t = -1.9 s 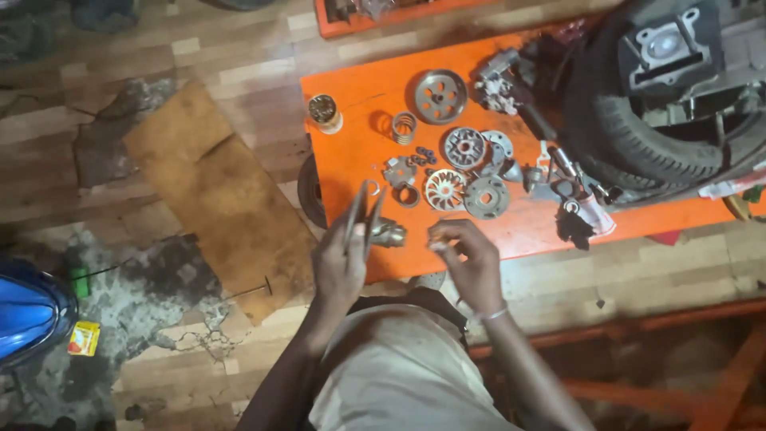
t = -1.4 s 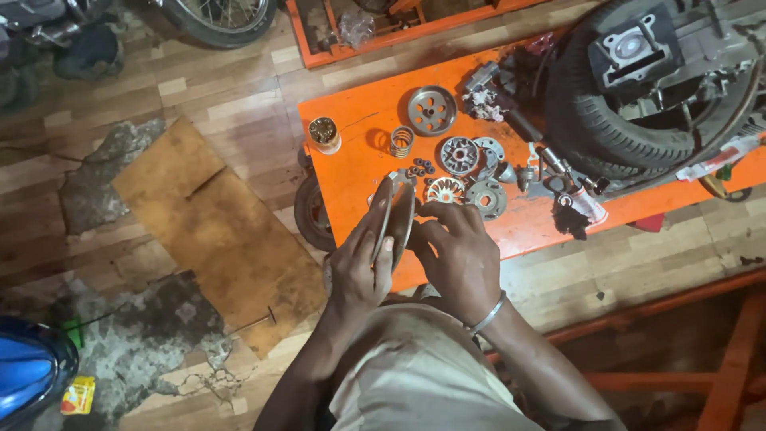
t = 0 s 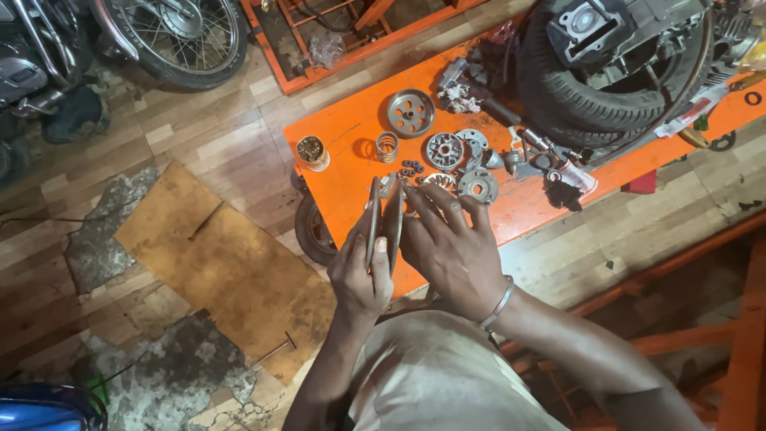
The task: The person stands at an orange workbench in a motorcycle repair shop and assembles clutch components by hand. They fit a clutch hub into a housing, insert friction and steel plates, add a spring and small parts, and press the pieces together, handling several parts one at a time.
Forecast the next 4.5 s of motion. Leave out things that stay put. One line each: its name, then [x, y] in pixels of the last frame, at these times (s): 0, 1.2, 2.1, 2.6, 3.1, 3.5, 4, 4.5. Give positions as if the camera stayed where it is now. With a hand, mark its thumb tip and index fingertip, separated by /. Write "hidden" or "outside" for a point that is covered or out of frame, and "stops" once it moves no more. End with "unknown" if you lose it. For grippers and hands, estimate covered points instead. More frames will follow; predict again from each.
steel clutch pulley with hub: [388, 223] [391, 225] [389, 235] [381, 233] [389, 233] [359, 232] [292, 303] [261, 333]
left hand: [377, 237]/[371, 208] [376, 233]/[371, 204] [361, 256]/[360, 228] [353, 250]/[357, 227] [367, 250]/[367, 221] [338, 242]/[337, 220] [268, 317]/[276, 308] [238, 351]/[239, 339]
right hand: [408, 238]/[413, 218] [435, 229]/[416, 223] [486, 248]/[441, 236] [436, 293]/[429, 261] [430, 284]/[411, 241] [412, 322]/[403, 285] [380, 210]/[381, 199] [315, 176]/[322, 168]

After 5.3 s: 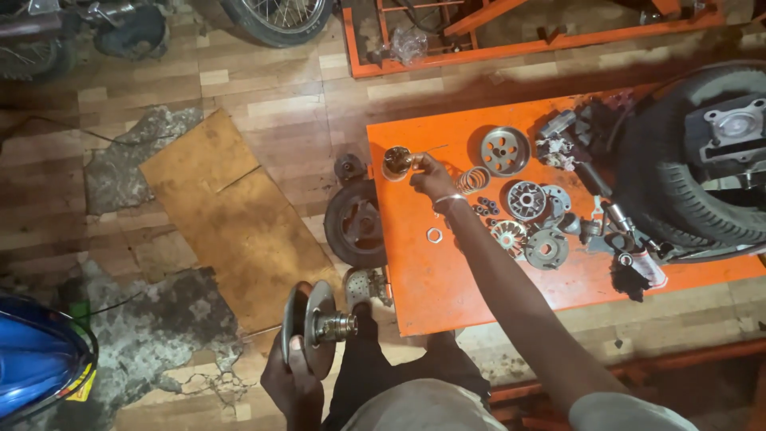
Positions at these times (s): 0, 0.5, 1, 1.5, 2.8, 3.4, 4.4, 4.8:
steel clutch pulley with hub: [315, 327] [324, 333] [452, 262] [515, 289] [519, 299] [510, 292] [529, 297] [525, 301]
left hand: [292, 339]/[290, 322] [307, 344]/[309, 327] [429, 265]/[431, 248] [492, 288]/[496, 261] [496, 303]/[507, 275] [493, 292]/[495, 277] [519, 295]/[520, 282] [521, 297]/[515, 288]
right hand: [410, 176]/[409, 161] [423, 180]/[416, 161] [554, 315]/[535, 287] [568, 326]/[549, 292] [519, 361]/[538, 313] [524, 357]/[524, 323] [533, 390]/[558, 324] [512, 387]/[538, 333]

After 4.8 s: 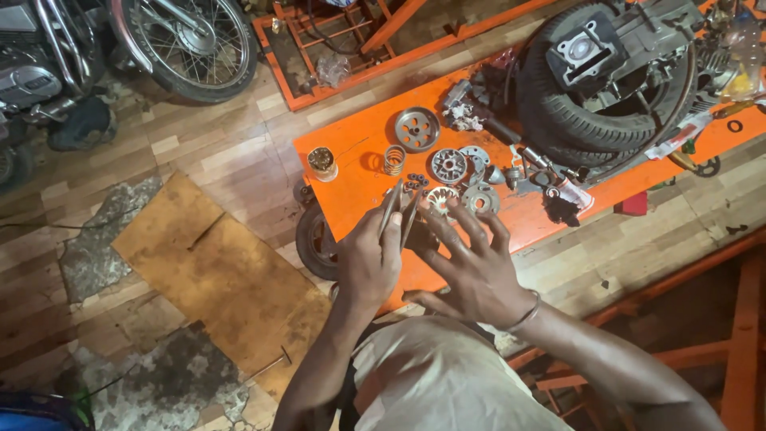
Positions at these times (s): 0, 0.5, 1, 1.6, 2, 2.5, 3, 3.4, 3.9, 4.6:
steel clutch pulley with hub: [402, 221] [407, 228] [406, 226] [407, 238] [421, 214] [427, 186] [437, 193] [417, 202] [415, 209] [366, 263]
left hand: [394, 217]/[395, 214] [393, 225]/[397, 209] [392, 225]/[395, 206] [381, 212]/[385, 200] [383, 186]/[403, 191] [412, 187]/[408, 196] [425, 195]/[418, 194] [395, 198]/[398, 202] [391, 215]/[388, 215] [336, 268]/[347, 262]
right hand: [407, 293]/[417, 243] [493, 258]/[442, 235] [416, 283]/[420, 224] [483, 203]/[454, 168] [495, 195]/[453, 172] [555, 203]/[501, 178] [473, 246]/[441, 203] [514, 265]/[467, 232] [529, 203]/[466, 211] [425, 198]/[403, 202]

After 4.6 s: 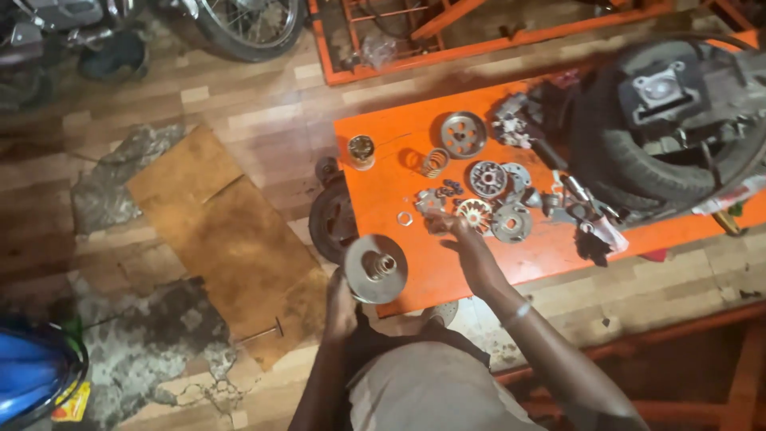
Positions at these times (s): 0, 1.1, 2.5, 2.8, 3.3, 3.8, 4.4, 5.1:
steel clutch pulley with hub: [376, 267] [395, 278] stops
small open grease jar: [361, 151] [340, 149] [435, 233] [423, 222] [407, 204] [354, 174] [380, 170] [380, 170]
black rag: [592, 245] [592, 245] [592, 245] [592, 245] [592, 245] [592, 245] [572, 244] [585, 284]
left hand: [345, 267]/[356, 261] [364, 180]/[341, 156] [422, 241]/[410, 191] [409, 231]/[395, 181] [404, 222]/[390, 175] [371, 195]/[339, 175] [347, 237]/[327, 231] [589, 273]/[584, 273]
right hand: [460, 222]/[433, 220] [418, 155]/[375, 155] [546, 276]/[447, 224] [469, 288]/[454, 211] [431, 271]/[428, 219] [475, 270]/[454, 256] [562, 247]/[585, 252] [562, 289]/[570, 288]

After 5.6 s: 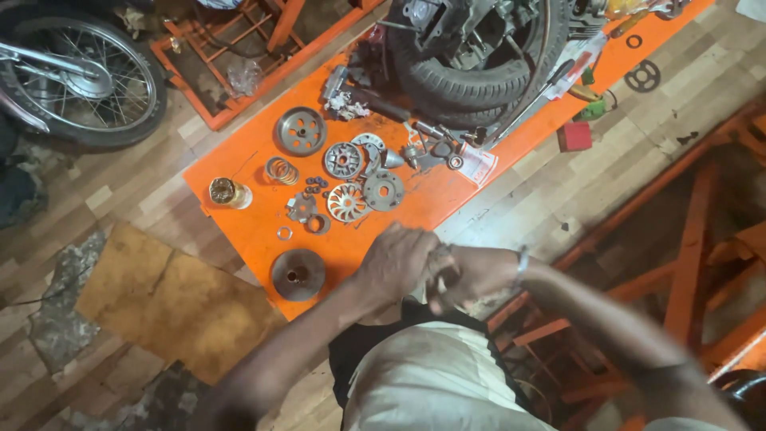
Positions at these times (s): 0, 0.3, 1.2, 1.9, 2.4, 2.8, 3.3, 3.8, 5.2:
black rag: [440, 263] [437, 328] hidden hidden [442, 161] stops
white, pink and blue rag: [345, 105] [345, 105] [345, 105] [346, 102] [353, 170] [295, 225] [402, 337] [355, 283] [389, 248]
left hand: [435, 256]/[430, 241] [427, 320]/[429, 308] [410, 240]/[411, 206] [340, 345]/[328, 336] [318, 261]/[288, 242] [259, 219]/[254, 202] [360, 330]/[371, 352] [324, 316]/[337, 279] [397, 279]/[398, 248]
right hand: [431, 298]/[430, 292] [466, 345]/[444, 335] [451, 221]/[406, 215] [358, 120]/[336, 92] [343, 155]/[330, 150] [328, 220]/[346, 207] [413, 350]/[413, 346] [330, 287]/[309, 204] [345, 274]/[334, 260]

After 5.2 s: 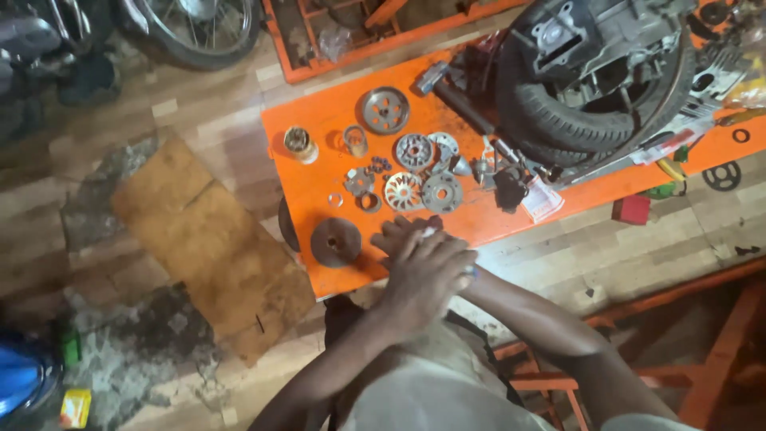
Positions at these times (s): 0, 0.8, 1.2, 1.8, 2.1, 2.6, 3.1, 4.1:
white, pink and blue rag: [445, 249] [384, 249] [397, 276] [376, 243] [392, 253] [400, 265] [396, 293] [400, 248]
left hand: [461, 278]/[471, 249] [384, 243]/[383, 222] [413, 279]/[405, 276] [384, 244]/[371, 218] [404, 255]/[394, 224] [399, 260]/[407, 261] [402, 272]/[404, 257] [320, 281]/[317, 277]
right hand: [388, 260]/[382, 244] [408, 254]/[406, 253] [413, 298]/[413, 300] [416, 260]/[370, 236] [452, 223]/[371, 225] [403, 272]/[387, 250] [386, 283]/[382, 274] [381, 218]/[389, 204]

